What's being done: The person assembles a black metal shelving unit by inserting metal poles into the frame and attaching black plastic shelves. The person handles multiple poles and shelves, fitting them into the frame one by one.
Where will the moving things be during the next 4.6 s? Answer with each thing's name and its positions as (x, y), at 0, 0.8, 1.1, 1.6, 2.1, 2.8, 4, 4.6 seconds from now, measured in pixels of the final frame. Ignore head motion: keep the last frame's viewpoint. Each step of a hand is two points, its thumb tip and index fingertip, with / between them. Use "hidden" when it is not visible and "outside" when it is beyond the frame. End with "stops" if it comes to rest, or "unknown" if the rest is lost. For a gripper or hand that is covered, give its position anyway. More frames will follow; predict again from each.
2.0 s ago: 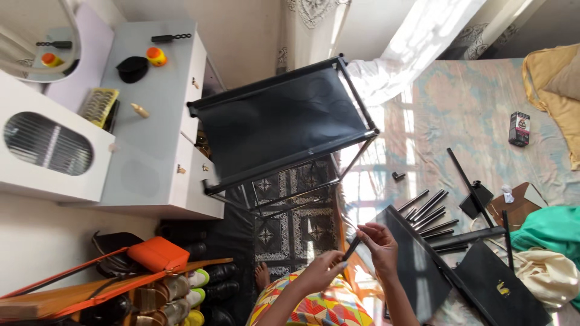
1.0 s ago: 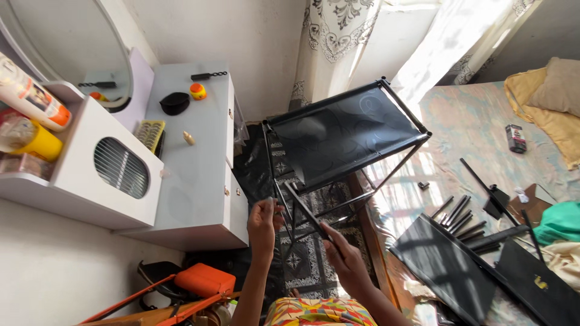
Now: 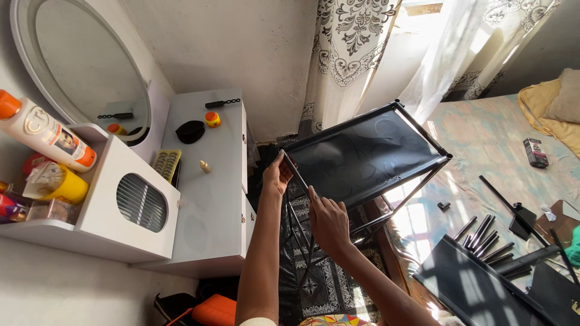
black metal rack frame with shelf: (362, 161) (363, 161) (363, 161) (362, 161) (374, 156) (363, 159) stops
short black metal pole: (300, 177) (298, 177) (297, 176) (294, 174) (314, 172) (294, 175) (299, 183) (297, 184)
left hand: (282, 151)/(286, 157) (281, 150)/(286, 157) (281, 151)/(286, 156) (278, 152)/(286, 158) (288, 140)/(300, 140) (278, 144)/(293, 144) (295, 181)/(306, 195) (306, 219)/(308, 209)
right hand: (311, 204)/(312, 186) (308, 202)/(309, 184) (311, 204)/(309, 184) (305, 199)/(307, 181) (324, 192)/(325, 180) (303, 197)/(302, 180) (311, 215)/(306, 191) (311, 215)/(307, 194)

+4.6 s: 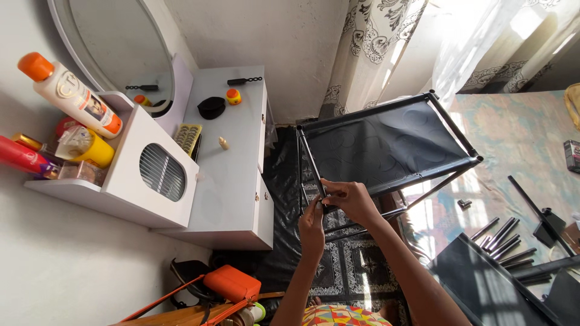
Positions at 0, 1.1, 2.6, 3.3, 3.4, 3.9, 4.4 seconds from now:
left hand: (319, 204)/(322, 195) (324, 208)/(330, 201) (345, 214)/(331, 200) (341, 212)/(329, 198) (342, 213)/(330, 198) (335, 213)/(331, 200) (308, 149)/(313, 167)
right hand: (325, 200)/(323, 179) (319, 202)/(318, 184) (320, 198)/(325, 180) (319, 196)/(325, 172) (319, 196)/(325, 173) (319, 187)/(327, 167) (337, 208)/(326, 207)

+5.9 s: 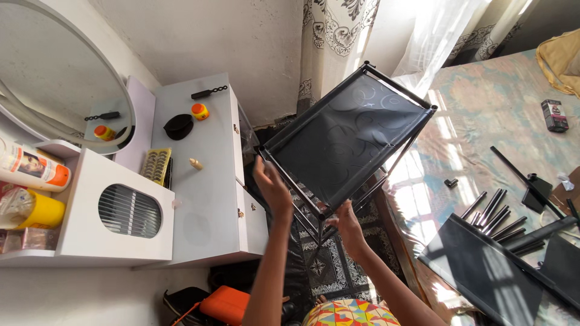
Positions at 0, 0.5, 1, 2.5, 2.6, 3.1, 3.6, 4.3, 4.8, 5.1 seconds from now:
black metal rack frame with shelf: (346, 143) (355, 145) (348, 144) (331, 148) (335, 147) (341, 163) (339, 163) (336, 165) (315, 181) (316, 184)
short black metal pole: (292, 185) (298, 191) (295, 191) (264, 168) (263, 166) (267, 183) (263, 183) (261, 181) (256, 194) (261, 190)
left hand: (269, 167)/(259, 159) (265, 135)/(278, 138) (271, 147)/(255, 137) (264, 209)/(273, 189) (269, 205)/(274, 187) (277, 184)/(278, 190) (258, 171)/(268, 176) (307, 148)/(286, 130) (400, 112)/(405, 96) (401, 110)/(414, 100)
right hand: (348, 204)/(327, 204) (341, 196)/(325, 204) (336, 194)/(330, 194) (434, 133)/(421, 134) (433, 133)/(420, 133) (423, 138)/(420, 145) (440, 129)/(423, 132) (410, 118)/(412, 111) (409, 129)/(404, 123) (410, 129)/(402, 129)

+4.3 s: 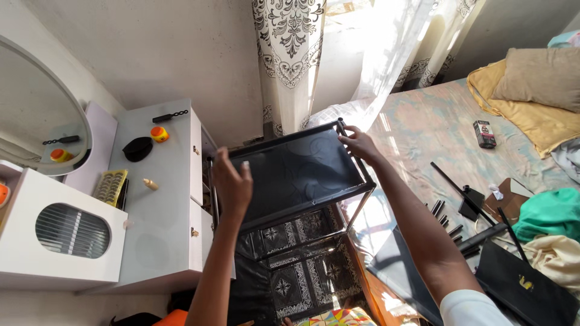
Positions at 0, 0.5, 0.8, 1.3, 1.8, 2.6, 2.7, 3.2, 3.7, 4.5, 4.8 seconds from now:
black metal rack frame with shelf: (292, 181) (275, 192) (279, 193) (285, 192) (287, 183) (284, 174) (285, 175) (295, 168) (320, 150) stops
short black metal pole: (214, 197) (212, 204) (220, 196) (217, 191) (218, 195) (224, 197) (223, 194) (227, 181) (226, 176) stops
black plastic shelf panel: (403, 272) (403, 272) (403, 272) (403, 272) (403, 272) (403, 272) (403, 272) (403, 272) (420, 261) (423, 233) (424, 228)
left hand: (244, 163)/(223, 148) (333, 130)/(336, 117) (334, 128)/(344, 119) (322, 127)/(320, 113) (215, 211)/(217, 227) (219, 206)/(223, 211) (215, 206)/(218, 210) (190, 206)/(191, 201) (325, 298)/(321, 305) (344, 294)/(345, 302) (342, 322)/(329, 313)
right hand: (341, 135)/(345, 129) (343, 145)/(341, 140) (344, 145)/(338, 145) (341, 142)/(341, 138) (346, 151)/(344, 152) (355, 154)/(348, 151) (354, 156)/(348, 157) (371, 201)/(370, 198) (431, 291)/(424, 301) (435, 270)/(424, 277) (442, 259)/(431, 265)

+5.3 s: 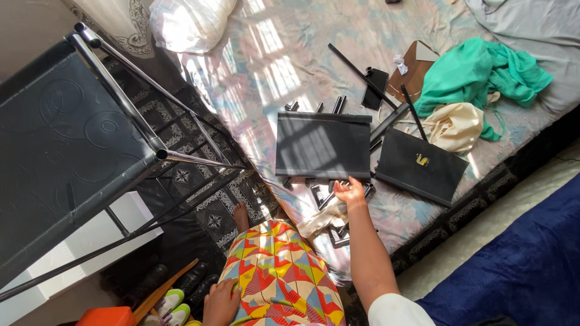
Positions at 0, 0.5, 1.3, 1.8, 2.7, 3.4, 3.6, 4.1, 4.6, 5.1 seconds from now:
black plastic shelf panel: (324, 146) (321, 138) (263, 193) (222, 225) (218, 271) (213, 271) (212, 278) (236, 286) (261, 260) (258, 267)
short black metal pole: (319, 108) (319, 108) (319, 108) (319, 108) (319, 108) (319, 108) (319, 108) (319, 108) (319, 108) (289, 132)
small black plastic connector: (288, 183) (288, 183) (288, 183) (288, 183) (292, 188) (307, 192) (311, 213) (330, 244) (320, 211) (311, 178)
left hand: (240, 290)/(235, 281) (238, 288)/(234, 284) (262, 239)/(259, 231) (215, 256)/(206, 261) (215, 303)/(221, 300) (210, 308)/(218, 303) (208, 319)/(212, 312) outside/(238, 323) (251, 298)/(251, 294) (252, 308)/(254, 306)
right hand: (351, 170)/(344, 177) (335, 160)/(332, 166) (296, 217)/(298, 217) (301, 222)/(305, 218) (285, 191)/(282, 185) (299, 191)/(294, 182) (301, 208)/(296, 206) (318, 243)/(314, 234) (313, 168)/(311, 169) (288, 147)/(294, 149)

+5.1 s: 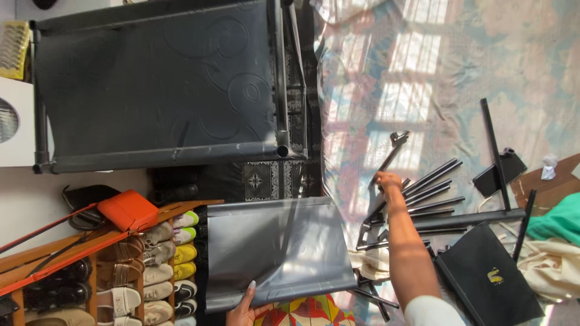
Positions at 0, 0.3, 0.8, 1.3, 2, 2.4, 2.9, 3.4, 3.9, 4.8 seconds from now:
black metal rack frame with shelf: (159, 86) (159, 86) (159, 86) (159, 86) (159, 86) (159, 86) (159, 86) (159, 86) (159, 86) (187, 130)
black plastic shelf panel: (276, 254) (270, 250) (238, 266) (216, 249) (185, 246) (196, 241) (206, 243) (208, 251) (96, 105) (133, 123)
short black metal pole: (388, 160) (414, 173) (407, 232) (308, 257) (366, 133) (342, 98) (340, 99) (339, 107) (295, 106) (278, 134)
small black plastic connector: (370, 219) (380, 196) (340, 268) hidden hidden hidden hidden hidden hidden hidden
left hand: (251, 284)/(251, 281) (240, 280)/(244, 272) (194, 289)/(205, 269) (175, 283)/(186, 260) (151, 270)/(155, 245) (167, 269)/(167, 247) (175, 269)/(174, 244) (152, 268)/(159, 245) (62, 156)/(75, 138) (296, 164)/(287, 142)
right hand: (373, 169)/(376, 175) (379, 179)/(382, 177) (329, 240)/(340, 229) (230, 274)/(260, 271) (305, 130)/(304, 154) (286, 106)/(297, 134) (291, 111)/(300, 140) (287, 120)/(300, 146) (231, 91)/(262, 90) (259, 70)/(265, 64)

